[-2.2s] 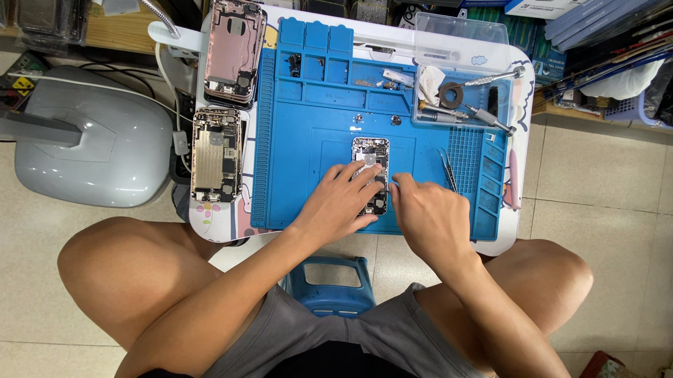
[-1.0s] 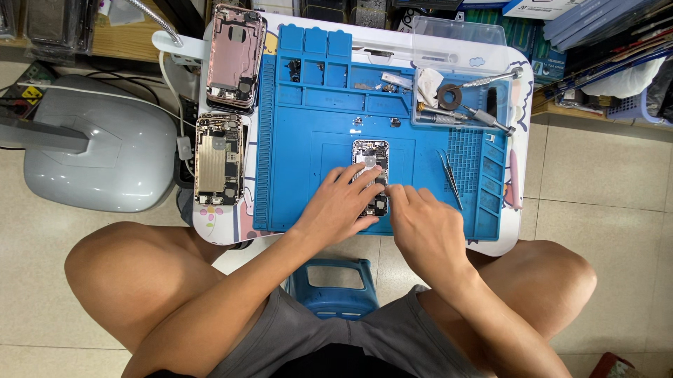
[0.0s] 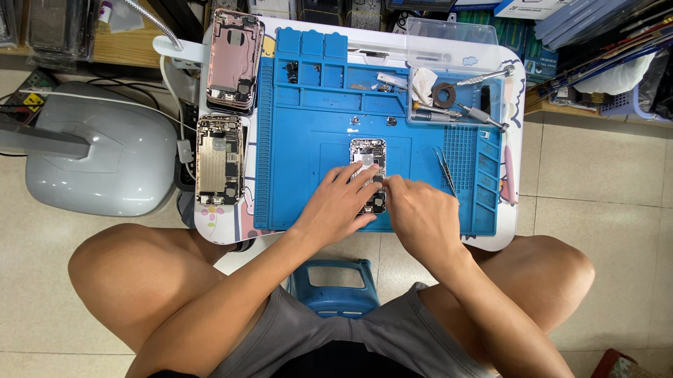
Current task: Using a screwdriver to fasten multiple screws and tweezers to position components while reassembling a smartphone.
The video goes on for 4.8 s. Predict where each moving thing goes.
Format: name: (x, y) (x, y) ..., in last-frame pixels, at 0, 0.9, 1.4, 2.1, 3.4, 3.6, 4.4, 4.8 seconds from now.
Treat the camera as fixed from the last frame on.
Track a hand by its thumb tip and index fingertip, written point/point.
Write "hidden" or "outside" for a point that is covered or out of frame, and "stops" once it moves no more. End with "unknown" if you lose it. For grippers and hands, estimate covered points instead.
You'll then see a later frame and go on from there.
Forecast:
blue precision screwdriver: hidden (430, 181) (449, 157) (467, 137) (476, 120) stops
curved metal tweezers: (446, 172) (446, 172) (446, 172) (446, 172) (446, 172) (446, 172) (447, 169) (437, 160)
left hand: (374, 218)/(376, 187) (374, 217)/(379, 187) (374, 216)/(374, 195) (376, 215)/(381, 192) (372, 225)/(376, 163) (369, 226)/(376, 164) (368, 223)/(374, 173) (368, 223)/(371, 175)
right hand: (391, 187)/(397, 197) (428, 172)/(425, 155) (447, 156)/(446, 149) (468, 143)/(471, 126) (476, 125)/(480, 114) (478, 132)/(482, 119) (439, 171)/(448, 165) (435, 162)/(437, 158)

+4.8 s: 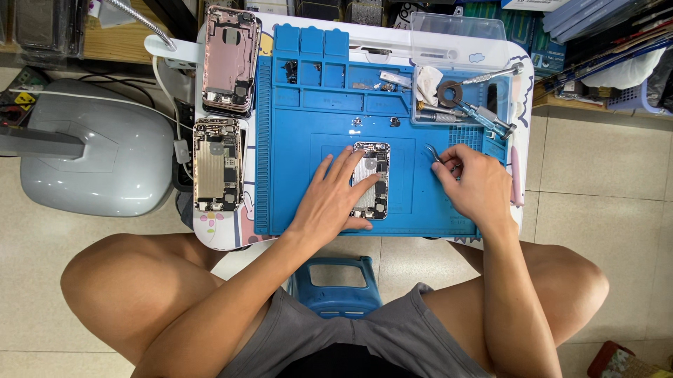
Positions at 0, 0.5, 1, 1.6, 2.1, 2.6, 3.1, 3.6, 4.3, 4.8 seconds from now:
curved metal tweezers: (443, 166) (415, 154) (388, 154) (384, 153) (383, 154) (381, 155) (381, 155) (394, 137) (387, 131) (388, 131)
right hand: (440, 166)/(442, 162) (407, 147)/(408, 142) (382, 152)/(381, 148) (380, 152)/(377, 151) (381, 152)/(376, 152) (380, 152)/(374, 154) (383, 153)/(376, 152) (391, 137)/(387, 129) (384, 131)/(381, 124) (383, 132)/(380, 124)

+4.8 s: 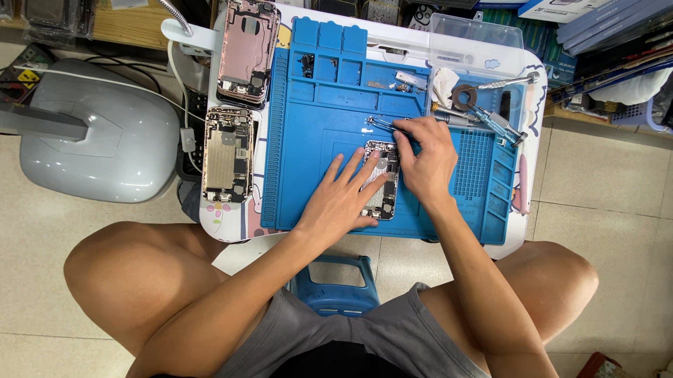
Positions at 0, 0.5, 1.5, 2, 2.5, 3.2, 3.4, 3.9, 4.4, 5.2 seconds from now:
curved metal tweezers: (401, 130) (401, 130) (403, 131) (408, 130) (408, 130) (405, 132) (407, 131) (410, 136) (444, 128) (408, 132)
right hand: (397, 131)/(394, 123) (398, 130)/(395, 122) (401, 130)/(397, 122) (407, 128)/(404, 121) (407, 129)/(404, 122) (405, 130)/(400, 126) (407, 130)/(403, 123) (419, 133)/(401, 122) (430, 121)/(430, 116) (402, 125)/(401, 124)

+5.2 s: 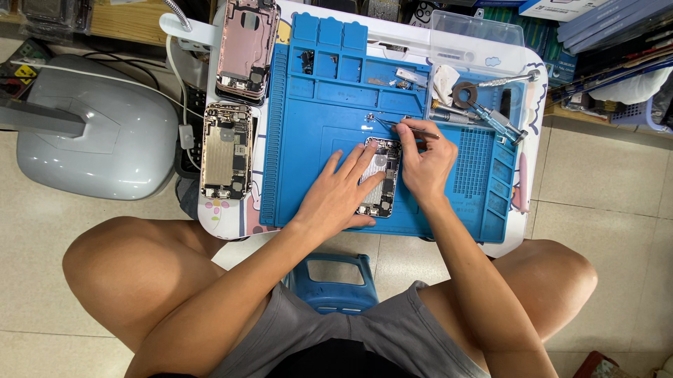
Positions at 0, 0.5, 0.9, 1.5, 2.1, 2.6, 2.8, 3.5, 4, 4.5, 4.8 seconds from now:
curved metal tweezers: (408, 129) (408, 129) (408, 129) (421, 133) (436, 180) (442, 179) (463, 170) (444, 204) (436, 213) stops
left hand: (373, 225)/(380, 176) (373, 225)/(382, 175) (373, 225)/(382, 175) (385, 212)/(381, 167) (391, 152)/(396, 149) (385, 142)/(392, 143) (394, 146)/(401, 146) (381, 160)/(390, 159) (387, 166)/(397, 163) (388, 168)/(398, 164) (393, 168)/(402, 165)
right hand: (402, 122)/(401, 121) (401, 123)/(402, 121) (402, 123)/(401, 122) (412, 125)/(409, 124) (421, 169)/(423, 167) (428, 168)/(430, 166) (449, 162)/(450, 161) (425, 194)/(428, 195) (424, 201)/(421, 204) stops

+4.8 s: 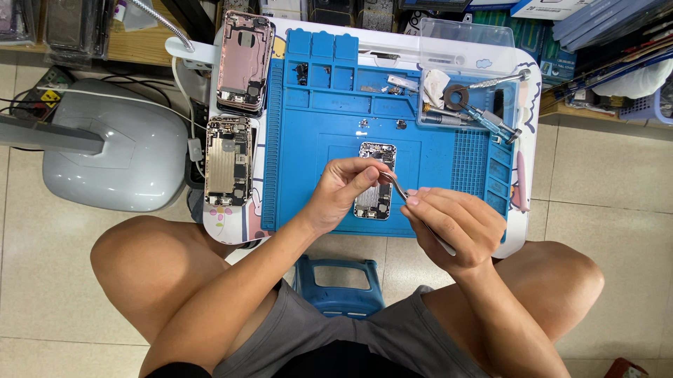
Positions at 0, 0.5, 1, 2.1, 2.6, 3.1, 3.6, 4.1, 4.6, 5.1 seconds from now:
curved metal tweezers: (417, 213) (410, 212) (413, 199) (412, 159) (402, 158) (402, 158) (400, 158) (399, 159) (405, 158) (430, 158)
left hand: (381, 171)/(390, 167) (380, 168)/(389, 165) (382, 165)/(390, 160) (366, 181)/(360, 156) (369, 182)/(364, 156) (370, 177)/(361, 143) (372, 173)/(363, 149) (372, 173)/(366, 148) stops
right hand: (405, 202)/(403, 204) (407, 200)/(397, 203) (404, 188)/(398, 192) (404, 153)/(403, 152) (397, 153)/(394, 150) (397, 151)/(393, 149) (396, 151)/(392, 149) (395, 152)/(391, 150) (397, 151)/(397, 151) (420, 150)/(419, 151)

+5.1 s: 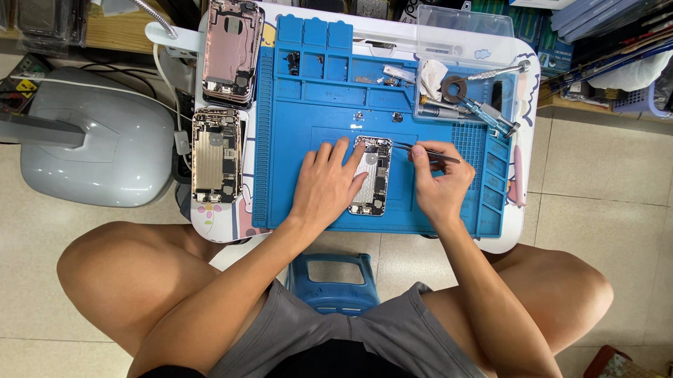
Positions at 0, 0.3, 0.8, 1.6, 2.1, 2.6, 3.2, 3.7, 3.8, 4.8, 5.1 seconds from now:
opened silver smartphone: (370, 176) (370, 176) (370, 176) (370, 176) (370, 176) (369, 174) (355, 181) stops
blue precision screwdriver: (487, 118) (487, 118) (487, 118) (487, 118) (487, 119) (486, 117) (486, 117) (495, 132) (480, 150) (419, 169) (415, 170)
curved metal tweezers: (427, 152) (434, 152) (450, 165) stops
left hand: (368, 171)/(361, 146) (366, 172)/(362, 144) (385, 193)/(368, 149) (387, 192)/(364, 146) (385, 195)/(364, 148) (385, 203)/(373, 157) (339, 210)/(354, 198) (372, 199)/(377, 176) (373, 199)/(378, 175) stops
right hand: (417, 144)/(416, 145) (427, 147)/(425, 144) (454, 170)/(449, 158) (508, 131)/(513, 124) (496, 135)/(506, 117) (495, 124)/(507, 117) (500, 134)/(510, 127) (512, 131)/(527, 127) (490, 143)/(502, 137) (419, 163)/(421, 164) (413, 165)/(418, 166)

